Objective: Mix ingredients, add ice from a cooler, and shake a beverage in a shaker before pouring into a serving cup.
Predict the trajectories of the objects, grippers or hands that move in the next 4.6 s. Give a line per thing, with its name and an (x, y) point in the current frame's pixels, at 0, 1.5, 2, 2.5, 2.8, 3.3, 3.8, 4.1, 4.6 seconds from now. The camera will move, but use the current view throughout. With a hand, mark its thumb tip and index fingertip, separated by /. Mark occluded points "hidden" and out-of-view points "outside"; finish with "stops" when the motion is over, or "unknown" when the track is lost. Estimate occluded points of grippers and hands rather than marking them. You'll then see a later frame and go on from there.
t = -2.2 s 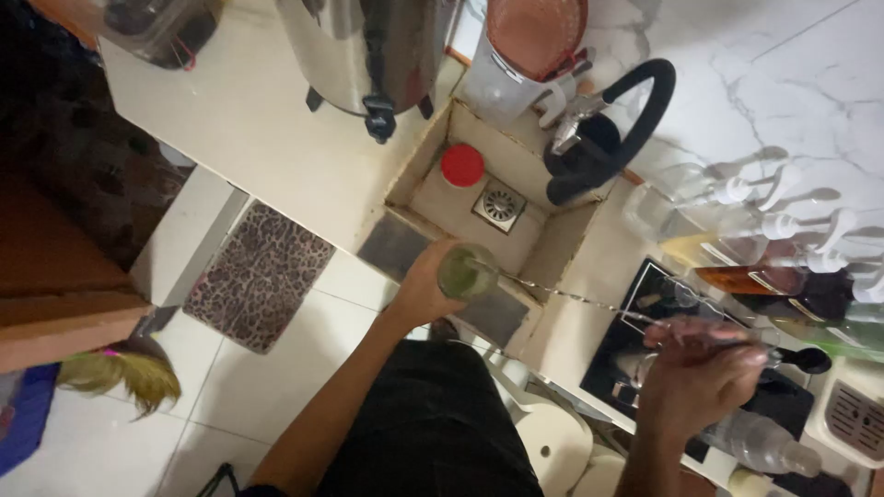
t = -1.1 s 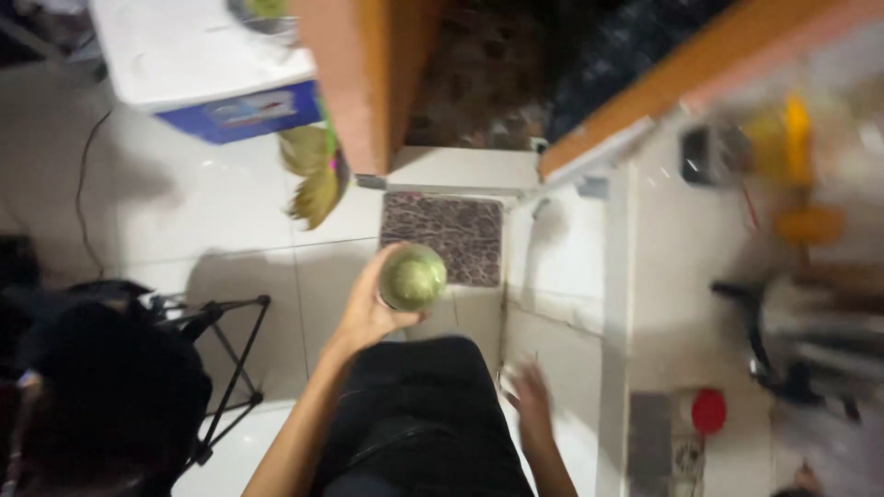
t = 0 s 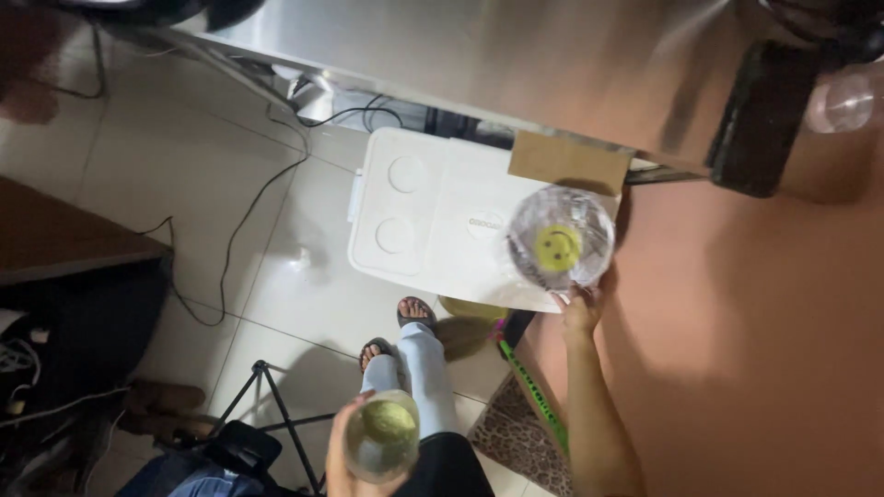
glass with green drink: (383, 435) (336, 394) (348, 360) (362, 334) (357, 300) (368, 287) (360, 292) (329, 200) (373, 9)
metal bowl in smiley plastic bag: (559, 239) hidden (579, 27) stops
white cooler lid: (477, 221) (477, 221) (502, 197) (515, 114) stops
white plastic ice scoop: hidden hidden hidden (475, 244) (475, 244) (498, 244) (472, 259) stops
left hand: (406, 465)/(357, 400) (371, 400)/(312, 364) (387, 378)/(326, 336) (393, 346)/(333, 305) (386, 308)/(335, 280) (391, 291)/(347, 269) (386, 297)/(340, 278) (368, 227)/(296, 191) (407, 7)/outside
right hand: (575, 286)/(584, 281) (503, 303)/(504, 301) (557, 264)/(557, 253) (606, 120)/(603, 116) (488, 209)/(484, 207) (506, 247)/(507, 235) (436, 222)/(431, 210) (424, 223)/(419, 204) (463, 224)/(469, 211)

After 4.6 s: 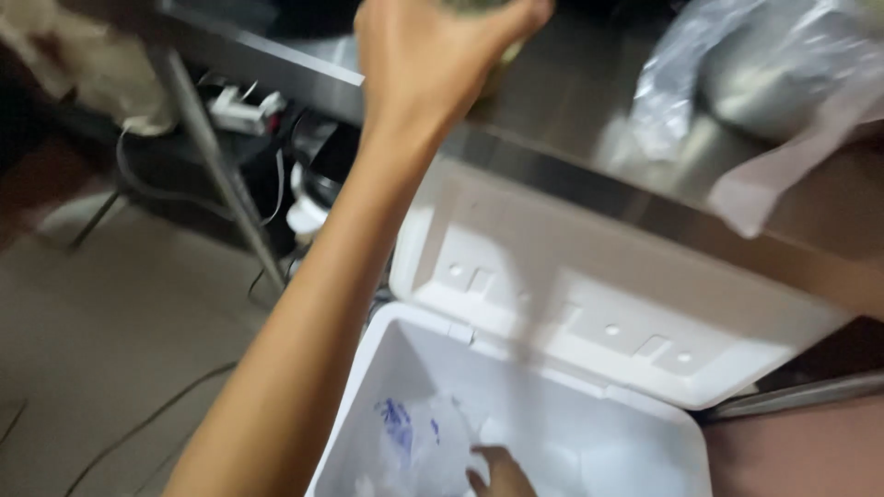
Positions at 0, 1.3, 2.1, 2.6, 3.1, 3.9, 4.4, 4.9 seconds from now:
plastic ice bag with blue print: (418, 442) (449, 442) (414, 429) (423, 440) (429, 445) (395, 434) stops
white plastic ice scoop: outside outside (509, 492) (449, 431) (434, 471) (445, 447) (454, 439) (521, 393)
left hand: (541, 5)/outside (428, 391)/(444, 367) (373, 434)/(405, 393) (416, 415)/(444, 383) (428, 414)/(456, 397) (392, 322)/(410, 280) unknown
right hand: (469, 464)/(477, 445) (476, 393)/(473, 411) outside/(530, 491) (477, 445)/(465, 414) (456, 472)/(449, 458) (476, 468)/(475, 453) (490, 458)/(484, 437) (550, 425)/(550, 408)

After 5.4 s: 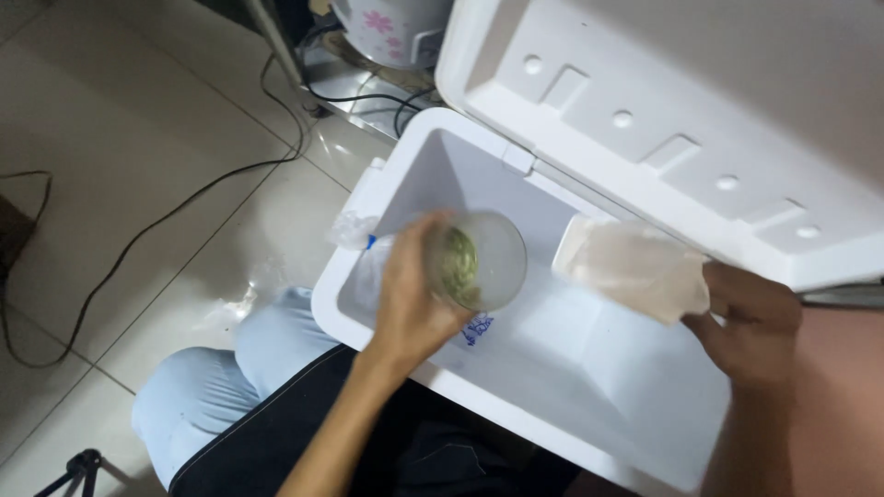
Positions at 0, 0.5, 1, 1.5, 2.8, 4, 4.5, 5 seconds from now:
glass with green drink: (475, 262) (489, 304) (391, 299) (344, 310) (336, 309) (405, 312) (383, 300) (369, 293)
white plastic ice scoop: (638, 272) (592, 312) (522, 312) hidden (492, 305) (636, 286) (472, 298) hidden
left hand: (487, 299)/(438, 211) (477, 327)/(463, 261) (437, 337)/(367, 262) (395, 334)/(312, 273) (385, 337)/(298, 273) (435, 341)/(369, 272) (426, 323)/(345, 273) (409, 314)/(330, 268)
right hand: (675, 295)/(689, 268) (656, 346)/(627, 283) (564, 333)/(557, 299) (474, 304)/(474, 298) (523, 320)/(520, 299) (714, 325)/(692, 269) (492, 318)/(485, 286) (467, 306)/(464, 301)

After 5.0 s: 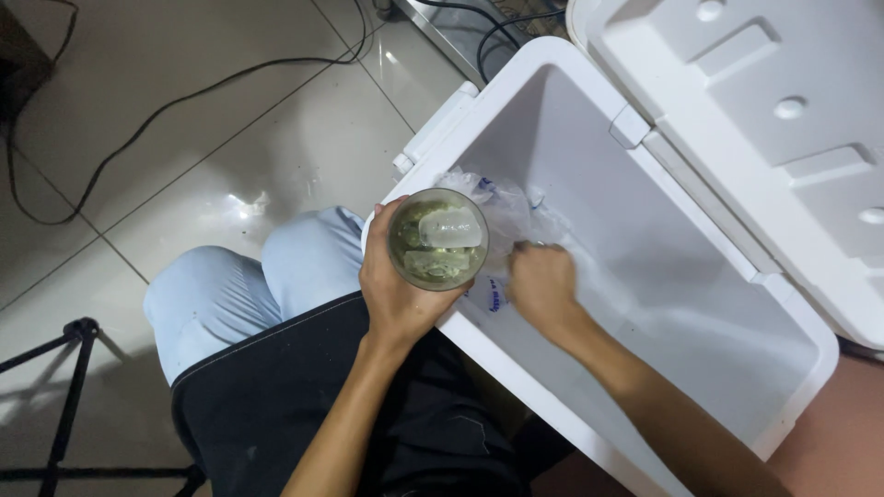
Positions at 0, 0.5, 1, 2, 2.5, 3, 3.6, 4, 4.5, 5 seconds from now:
glass with green drink: (438, 240) (438, 249) (439, 240) (459, 249) (481, 266) (483, 276) (486, 278) (482, 276) (476, 270) (472, 264)
white plastic ice scoop: hidden hidden hidden (603, 283) (615, 295) (603, 297) (594, 300) (593, 285) (609, 266) (579, 271)
left hand: (473, 272)/(404, 202) (471, 276)/(412, 200) (478, 275)/(410, 198) (477, 276)/(421, 205) (473, 290)/(454, 222) (488, 299)/(460, 228) (477, 299)/(465, 229) (472, 304)/(467, 232) (484, 300)/(452, 225) (493, 305)/(448, 215)
right hand: (512, 273)/(509, 267) (528, 253)/(524, 242) (492, 280)/(493, 273) (633, 309)/(634, 289) (676, 337)/(681, 283) (677, 339)/(675, 285) (662, 334)/(669, 288) (642, 323)/(646, 284) (646, 317)/(651, 278) (513, 268)/(518, 224)

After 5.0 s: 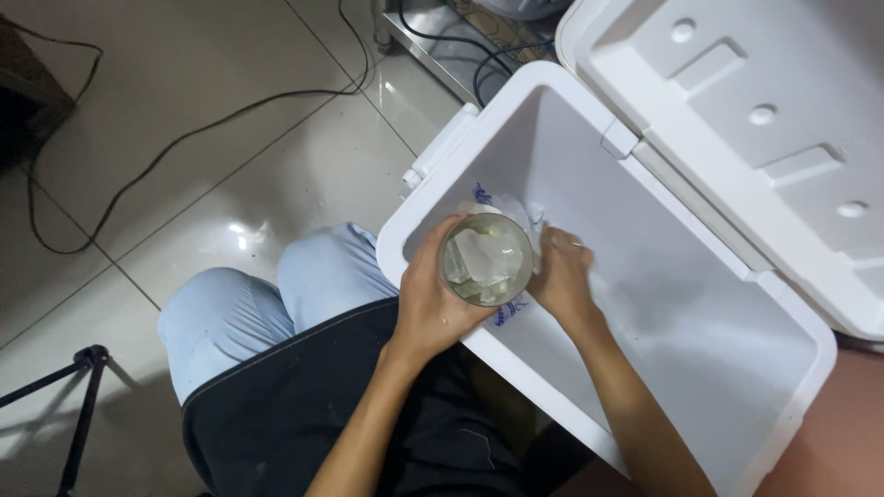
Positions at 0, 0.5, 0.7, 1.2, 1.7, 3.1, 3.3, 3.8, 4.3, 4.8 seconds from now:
glass with green drink: (486, 260) (479, 241) (474, 252) (476, 235) (469, 246) (475, 246) (475, 254) (476, 239) (471, 246) (475, 254)
white plastic ice scoop: (582, 272) (543, 282) stops
left hand: (507, 298)/(463, 214) (416, 277)/(439, 193) (403, 241)/(393, 187) (397, 252)/(404, 200) (394, 253)/(405, 201) (397, 258)/(412, 213) stops
right hand: (520, 271)/(524, 229) (454, 282)/(483, 200) (451, 284)/(471, 207) (455, 282)/(467, 205) (455, 286)/(462, 210) (453, 284)/(468, 210) (453, 284)/(469, 210) (453, 286)/(468, 211) (453, 292)/(464, 213) (454, 286)/(471, 208)

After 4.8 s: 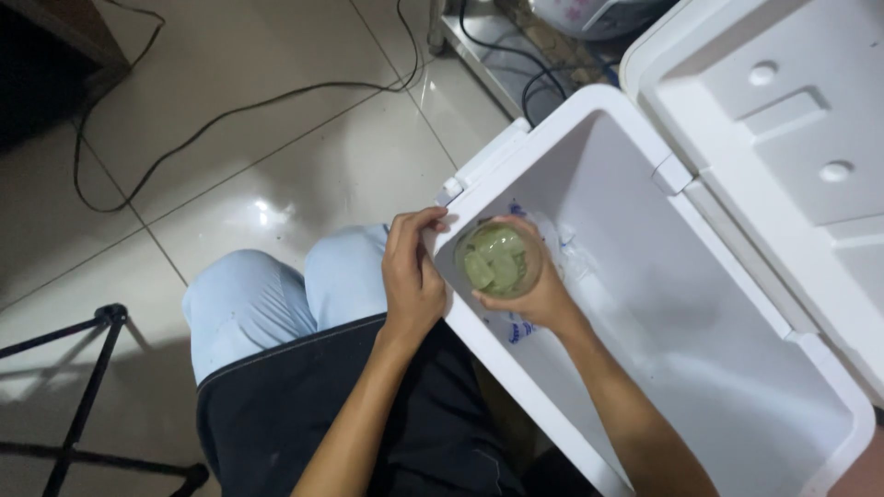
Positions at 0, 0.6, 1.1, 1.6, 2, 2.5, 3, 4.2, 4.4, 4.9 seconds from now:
glass with green drink: (499, 260) (502, 264) (516, 250) (562, 224) (565, 222) (537, 242) (509, 248) (486, 262) (484, 258) (508, 260)
white plastic ice scoop: hidden hidden hidden (557, 302) (557, 302) (557, 302) (553, 279) (538, 267) (538, 273) (654, 290)
left hand: (418, 252)/(440, 211) (418, 253)/(438, 215) (419, 250)/(441, 217) (422, 241)/(444, 209) (543, 285)/(515, 192) (536, 292)/(509, 189) (531, 282)/(490, 191) (512, 295)/(468, 204) (513, 294)/(469, 203) (524, 293)/(491, 207)
right hand: (474, 288)/(501, 213) (477, 289)/(505, 215) (486, 293)/(516, 217) (536, 273)/(569, 190) (528, 292)/(583, 187) (566, 282)/(570, 234) (550, 294)/(558, 280) (542, 279)/(543, 263) (538, 285)/(542, 268) (719, 338)/(734, 303)

